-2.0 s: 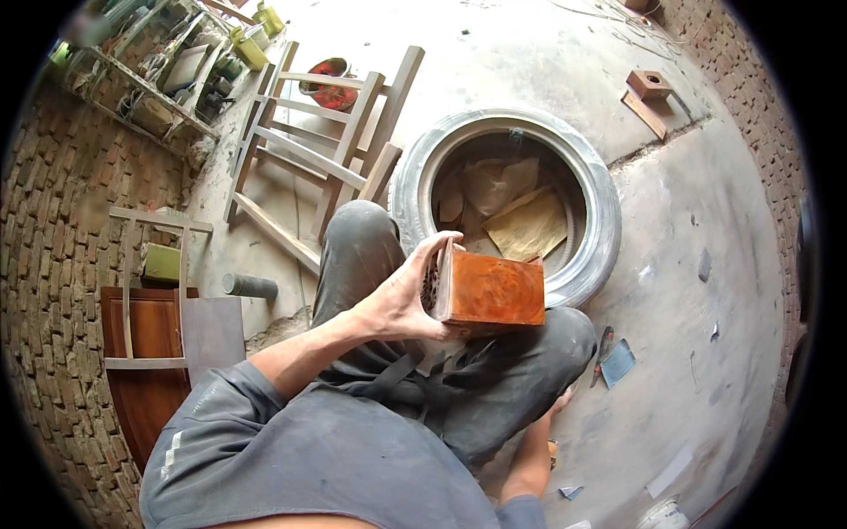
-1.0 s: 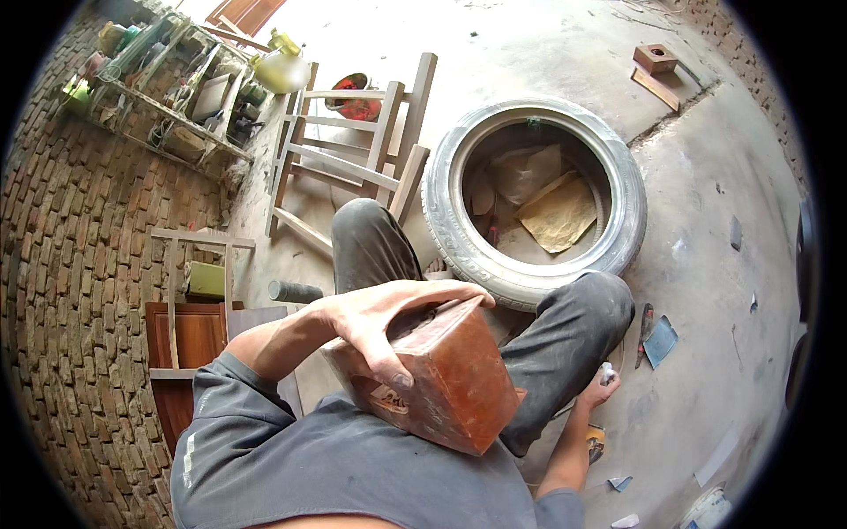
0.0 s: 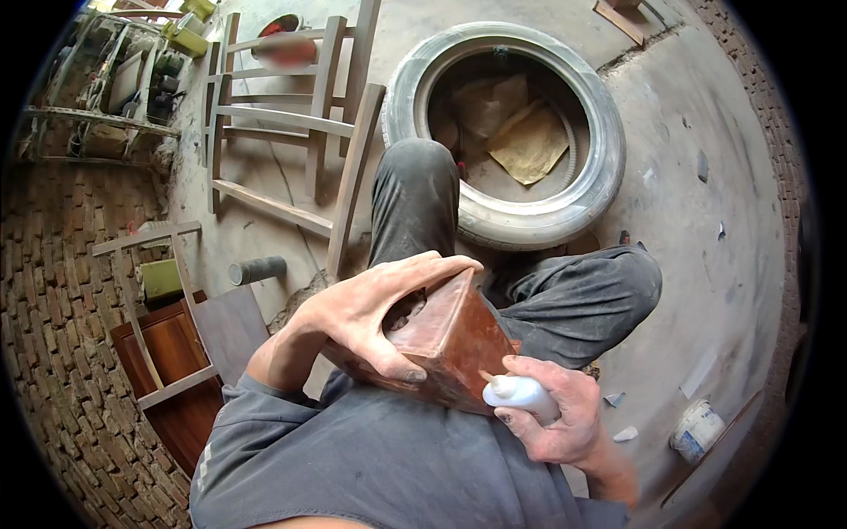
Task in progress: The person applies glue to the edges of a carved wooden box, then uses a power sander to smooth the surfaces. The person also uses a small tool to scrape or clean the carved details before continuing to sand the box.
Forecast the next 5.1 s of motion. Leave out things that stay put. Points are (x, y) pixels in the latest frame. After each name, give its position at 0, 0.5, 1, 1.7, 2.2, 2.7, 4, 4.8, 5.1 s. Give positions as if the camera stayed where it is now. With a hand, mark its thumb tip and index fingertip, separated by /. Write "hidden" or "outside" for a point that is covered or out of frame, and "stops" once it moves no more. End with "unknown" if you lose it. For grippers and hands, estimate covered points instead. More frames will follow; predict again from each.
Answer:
carved reddish-brown wooden box: (434, 344) (429, 343) (427, 345) (423, 348) (422, 347) stops
small white glue bottle: (521, 395) (509, 392) (504, 394) (503, 398) (501, 397) (498, 394) (492, 403) (495, 407) (525, 389)
right hand: (494, 416)/(513, 364) (486, 412)/(501, 358) (484, 412)/(495, 359) (484, 414)/(491, 363) (481, 415)/(488, 363) (481, 410)/(487, 356) (473, 413)/(482, 366) (481, 417)/(486, 373) (495, 410)/(521, 363)

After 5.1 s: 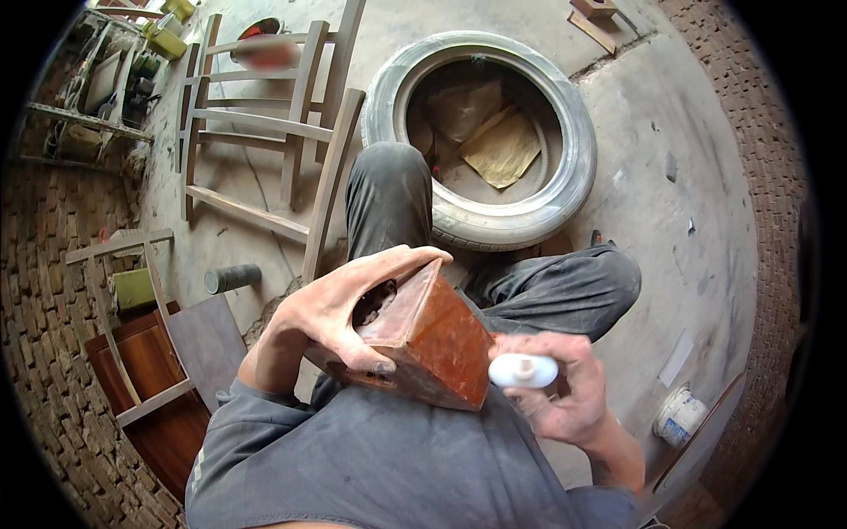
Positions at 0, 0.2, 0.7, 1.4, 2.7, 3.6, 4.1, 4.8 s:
carved reddish-brown wooden box: (413, 339) (412, 339) (406, 341) (414, 327) (435, 330) (462, 311) (475, 282) (469, 309)
small white glue bottle: (524, 372) (520, 358) (483, 425) (627, 310) (572, 300) (566, 305) (577, 301) hidden
left hand: (386, 373)/(442, 258) (384, 372)/(439, 258) (393, 375)/(446, 259) (377, 340)/(397, 230) (422, 351)/(408, 231) (452, 333)/(448, 232) (485, 302)/(461, 195) (481, 333)/(489, 222)
right hand: (496, 396)/(519, 347) (509, 385)/(517, 330) (462, 452)/(466, 408) (621, 307)/(631, 307) (569, 300)/(580, 298) (548, 298)/(548, 298) (590, 293)/(592, 290) (530, 312)/(540, 296)

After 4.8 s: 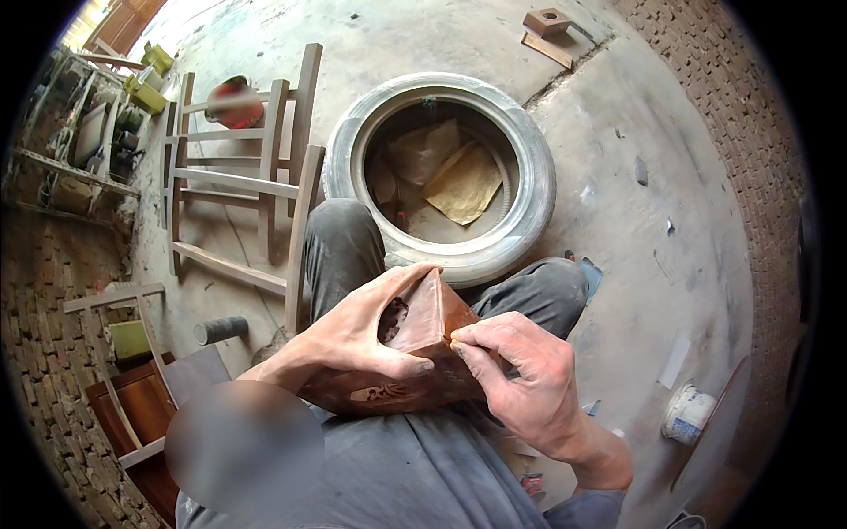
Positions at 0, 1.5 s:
carved reddish-brown wooden box: (413, 350) (395, 344)
left hand: (422, 371)/(430, 268) (392, 371)/(415, 271)
right hand: (462, 350)/(467, 336) (425, 378)/(420, 342)

